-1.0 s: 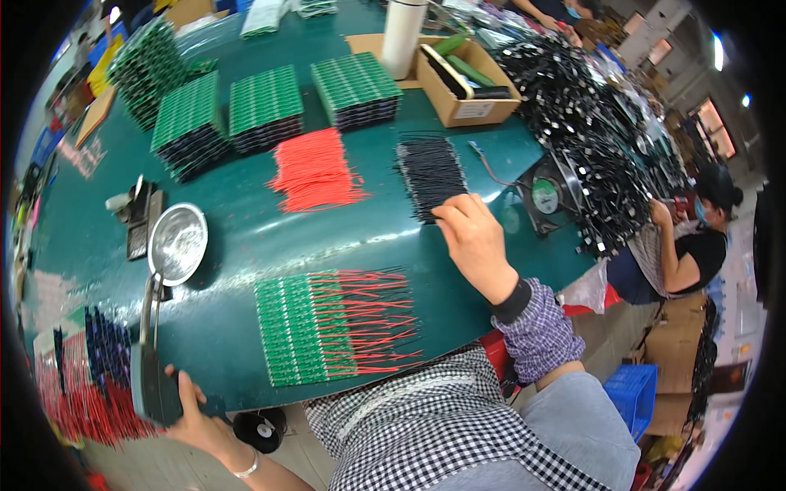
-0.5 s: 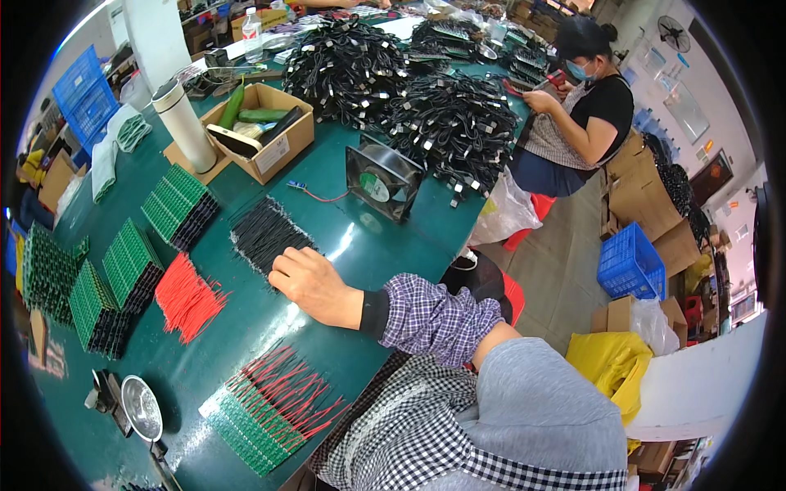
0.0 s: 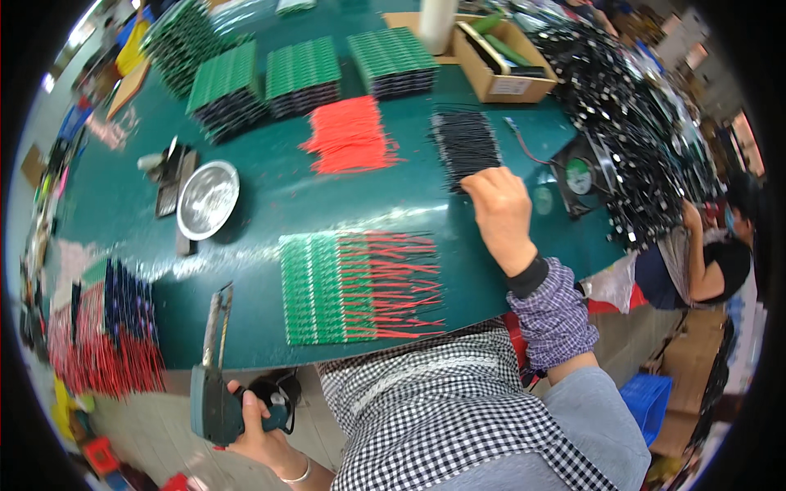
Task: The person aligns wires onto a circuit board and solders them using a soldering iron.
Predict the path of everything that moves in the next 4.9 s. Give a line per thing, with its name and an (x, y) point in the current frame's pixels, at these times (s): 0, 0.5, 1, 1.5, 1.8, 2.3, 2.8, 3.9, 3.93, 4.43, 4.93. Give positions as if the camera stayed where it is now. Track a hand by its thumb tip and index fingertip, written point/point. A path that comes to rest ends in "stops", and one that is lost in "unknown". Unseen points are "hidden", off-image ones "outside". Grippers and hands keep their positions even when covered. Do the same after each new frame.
teal soldering iron gun: (212, 389) (273, 411) (312, 417) (315, 418) (314, 419) (317, 418) (310, 421) (317, 423) (317, 423) (319, 426) (306, 425)
left hand: (247, 392)/(220, 382) (309, 424)/(273, 403) (333, 429)/(311, 423) (336, 430)/(320, 423) (336, 430)/(319, 423) (336, 430)/(322, 425) (334, 430)/(317, 426) (335, 433)/(320, 428) (335, 433)/(320, 428) (337, 435)/(325, 430) (326, 433)/(311, 428)
right hand: (473, 190)/(469, 186) (377, 326)/(364, 320) (378, 338)/(366, 330) (379, 336)/(368, 331) (378, 337)/(368, 330) (381, 335)/(367, 329) (385, 337)/(371, 329) (379, 345)/(362, 336) stops

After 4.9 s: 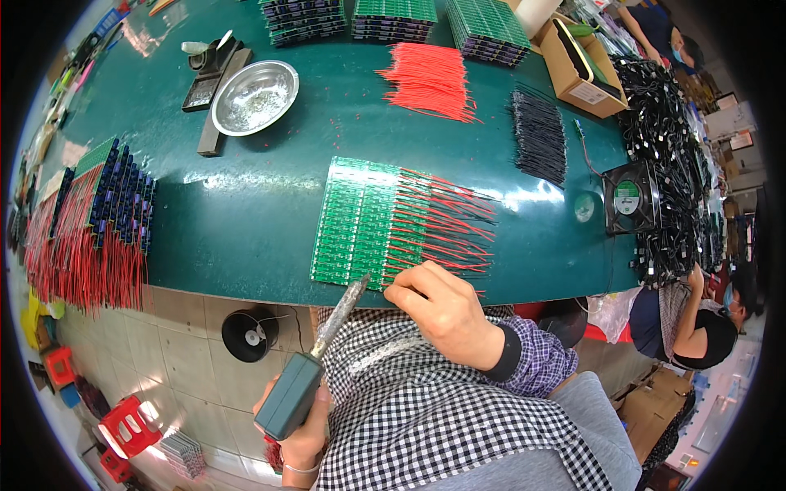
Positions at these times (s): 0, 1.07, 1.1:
teal soldering iron gun: (298, 377) (273, 352) (266, 342)
left hand: (320, 391)/(304, 381) (298, 369)/(271, 353) (291, 360)/(261, 341)

